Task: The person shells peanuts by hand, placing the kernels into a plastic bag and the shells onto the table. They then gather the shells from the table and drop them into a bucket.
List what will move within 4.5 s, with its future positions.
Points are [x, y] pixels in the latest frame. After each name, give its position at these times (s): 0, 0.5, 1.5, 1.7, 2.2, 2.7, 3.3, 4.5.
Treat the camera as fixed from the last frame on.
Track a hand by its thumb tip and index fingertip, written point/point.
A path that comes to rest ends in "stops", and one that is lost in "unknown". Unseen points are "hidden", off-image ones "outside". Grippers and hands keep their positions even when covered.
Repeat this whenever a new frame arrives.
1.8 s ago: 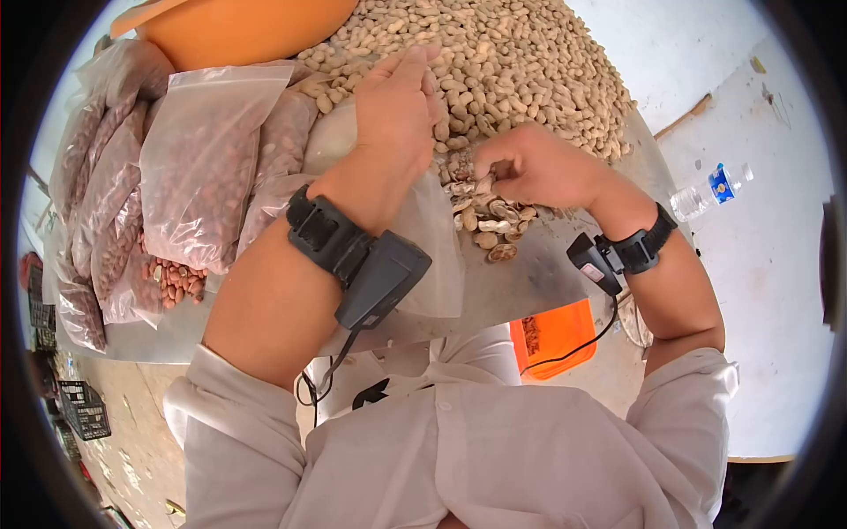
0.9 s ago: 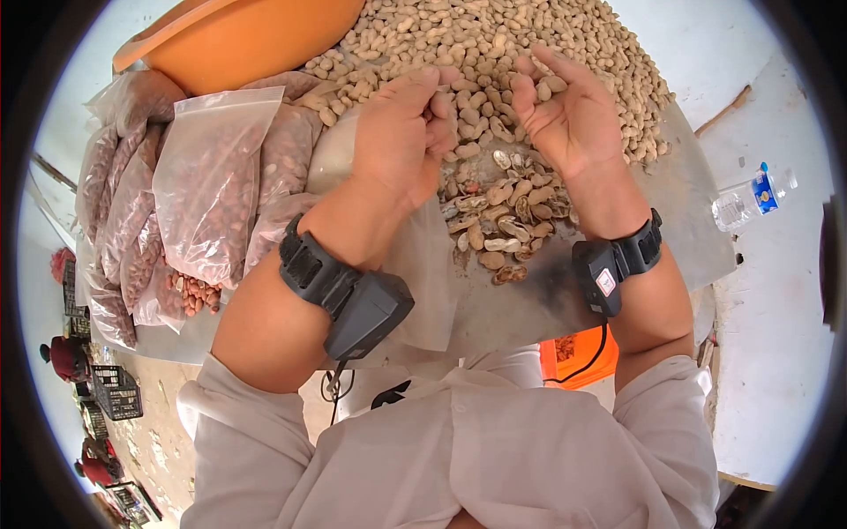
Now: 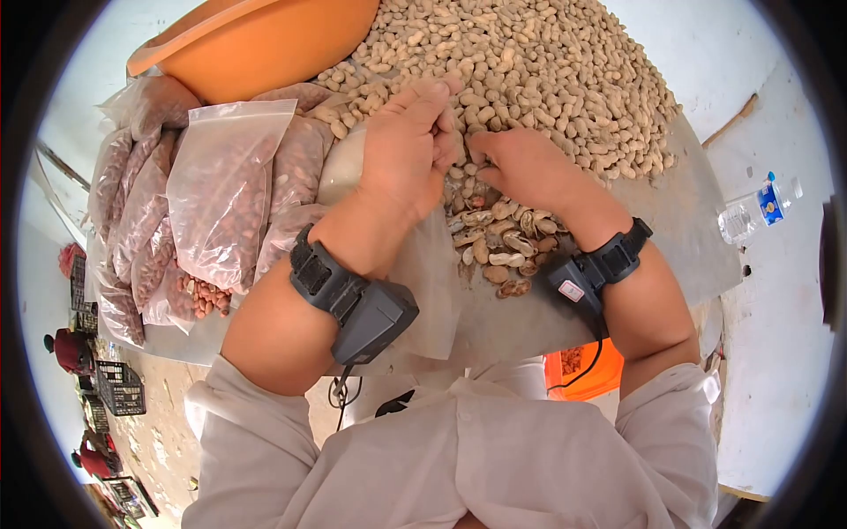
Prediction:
handful of red peanut kernels: hidden hidden hidden hidden [462, 144] [437, 135] [478, 145] hidden
tan peanut pod: hidden [497, 115] [510, 107] [513, 109] [490, 120] [512, 204] hidden hidden
left hand: [438, 87]/[456, 88] [493, 115]/[494, 107] [494, 120]/[499, 117] [494, 115]/[503, 105] [459, 110]/[476, 122] [443, 98]/[458, 105] [514, 147]/[513, 129] [514, 152]/[507, 155]
right hand: [489, 172]/[491, 161] [502, 126]/[503, 120] [519, 118]/[510, 124] [522, 110]/[511, 119] [508, 130]/[497, 116] [532, 189]/[517, 177] [540, 87]/[486, 101] [501, 117]/[488, 151]

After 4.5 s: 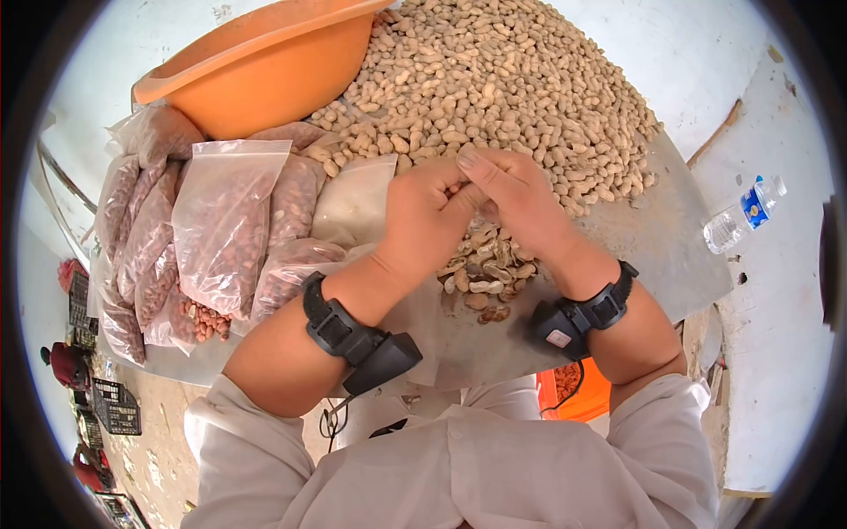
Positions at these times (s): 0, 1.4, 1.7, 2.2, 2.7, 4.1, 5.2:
tan peanut pod: hidden [454, 173] [463, 166] [469, 157] [476, 152] hidden hidden
tan peanut pod: hidden hidden hidden hidden hidden [474, 143] [488, 177]
left hand: [485, 186]/[479, 189] [436, 147]/[462, 150] [449, 155]/[473, 152] [450, 145]/[466, 163] [456, 151]/[475, 157] [457, 153]/[461, 140] [476, 203]/[483, 202]
right hand: [469, 155]/[461, 187] [492, 182]/[486, 187] [467, 175]/[463, 162] [480, 164]/[471, 145] [496, 140]/[488, 153] [494, 147]/[484, 127] [465, 162]/[473, 195]

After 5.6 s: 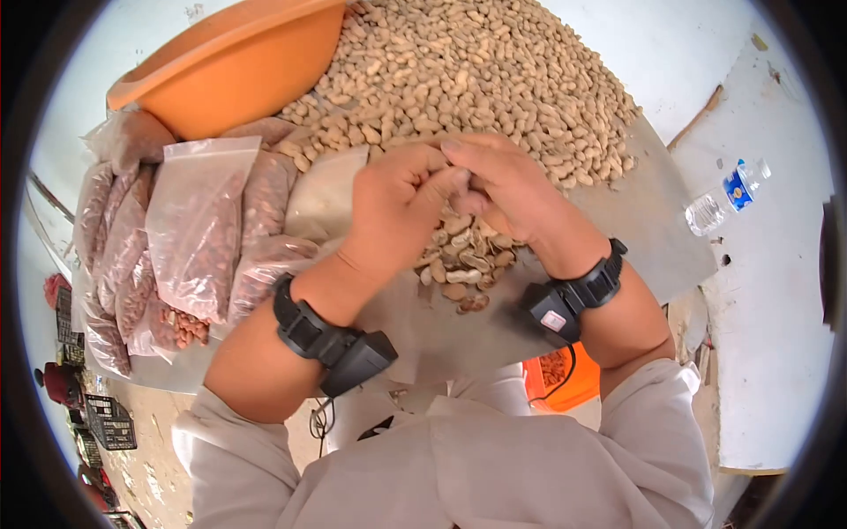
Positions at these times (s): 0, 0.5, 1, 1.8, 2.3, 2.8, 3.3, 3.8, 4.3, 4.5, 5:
handful of red peanut kernels: hidden hidden [387, 169] [378, 157] [396, 151] [399, 163] [398, 165] [405, 170] [412, 174] [413, 178] [418, 184]
tan peanut pod: [466, 176] [433, 138] [468, 168] hidden hidden hidden hidden hidden hidden hidden hidden
tan peanut pod: hidden hidden hidden hidden [437, 132] [440, 145] [434, 154] [440, 135] [434, 150] [436, 155] [446, 159]
left hand: [459, 176]/[463, 172] [420, 131]/[440, 121] [381, 122]/[393, 142] [369, 115]/[388, 120] [432, 142]/[435, 124] [441, 153]/[447, 145] [435, 151]/[452, 159] [411, 127]/[433, 118] [410, 135]/[433, 144] [416, 148]/[421, 159] [427, 162]/[427, 173]
right hand: [453, 150]/[434, 166] [451, 144]/[434, 143] [467, 174]/[457, 168] [435, 151]/[420, 136] [452, 138]/[434, 110] [450, 154]/[430, 139] [433, 158]/[420, 145] [449, 147]/[434, 124] [442, 158]/[429, 137] [445, 166]/[430, 144] [451, 171]/[437, 153]

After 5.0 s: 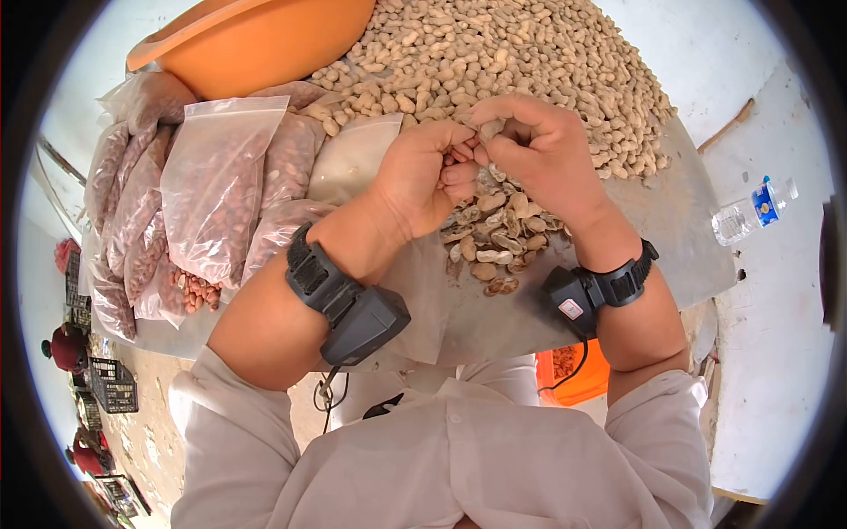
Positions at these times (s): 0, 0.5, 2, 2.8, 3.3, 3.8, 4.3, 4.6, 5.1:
handful of red peanut kernels: [458, 155] [435, 127] [443, 132] [444, 142] [445, 148] [427, 132] [410, 117] [415, 127] hidden
tan peanut pod: [490, 131] [523, 172] hidden hidden hidden hidden hidden hidden hidden
left hand: [469, 133]/[469, 143] [434, 94]/[448, 107] [482, 129]/[485, 129] [469, 106]/[485, 105] [450, 109]/[460, 118] [422, 89]/[437, 97] [400, 80]/[422, 88] [413, 82]/[426, 90] [476, 106]/[479, 97]
right hand: [494, 145]/[480, 124] [537, 175]/[520, 164] [501, 127]/[476, 108] [522, 112]/[509, 99] [488, 120]/[479, 111] [519, 158]/[510, 156] [470, 165]/[444, 159] [474, 152]/[465, 143] [497, 116]/[488, 97]

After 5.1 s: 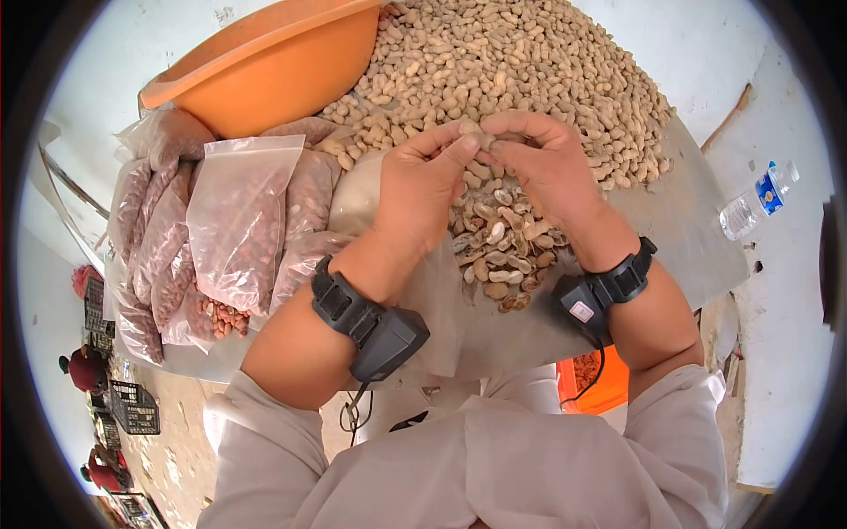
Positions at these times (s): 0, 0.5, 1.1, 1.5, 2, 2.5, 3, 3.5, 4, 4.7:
handful of red peanut kernels: hidden hidden hidden hidden [452, 177] [422, 158] [432, 159] [439, 158] [447, 158] hidden
tan peanut pod: [471, 130] [475, 136] [476, 147] [488, 141] [466, 147] [502, 223] hidden hidden hidden hidden
tan peanut pod: hidden hidden hidden hidden hidden hidden [473, 168] [483, 138] [484, 151] [485, 139]
left hand: [475, 137]/[478, 128] [476, 140]/[482, 137] [470, 147]/[483, 153] [461, 140]/[478, 130] [447, 143]/[461, 156] [425, 116]/[435, 120] [430, 120]/[442, 122] [464, 137]/[467, 132] [483, 152]/[489, 151] [463, 134]/[480, 137]
right hand: [496, 144]/[486, 126] [492, 152]/[480, 130] [486, 155]/[471, 138] [501, 136]/[486, 131] [481, 160]/[476, 145] [505, 185]/[500, 184] [491, 185]/[476, 174] [490, 143]/[487, 131] [483, 166]/[472, 139] [496, 144]/[482, 113]

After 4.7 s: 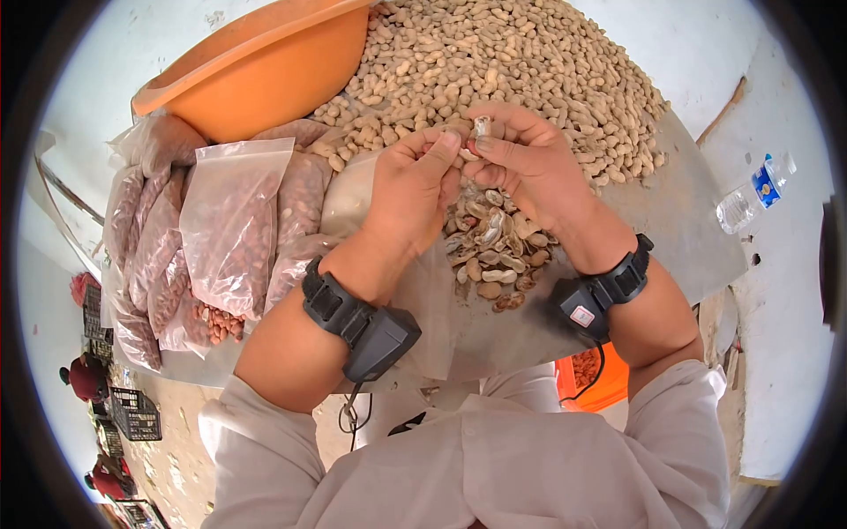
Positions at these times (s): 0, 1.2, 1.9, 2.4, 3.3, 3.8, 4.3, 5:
handful of red peanut kernels: hidden [429, 171] [436, 177] [428, 156] [447, 167] [460, 177] stops
tan peanut pod: hidden hidden [484, 140] [468, 135] hidden hidden [478, 152] [479, 140]
left hand: [451, 132]/[470, 135] [432, 132]/[442, 142] [449, 142]/[457, 138] [470, 144]/[471, 129] [486, 169]/[485, 164] [492, 173]/[494, 170] [478, 146]/[473, 166] [456, 138]/[470, 141]
right hand: [485, 142]/[471, 111] [505, 168]/[485, 159] [486, 148]/[484, 141] [488, 136]/[479, 133] [481, 147]/[462, 135] [472, 141]/[478, 167] [486, 163]/[458, 143] [486, 139]/[472, 125]

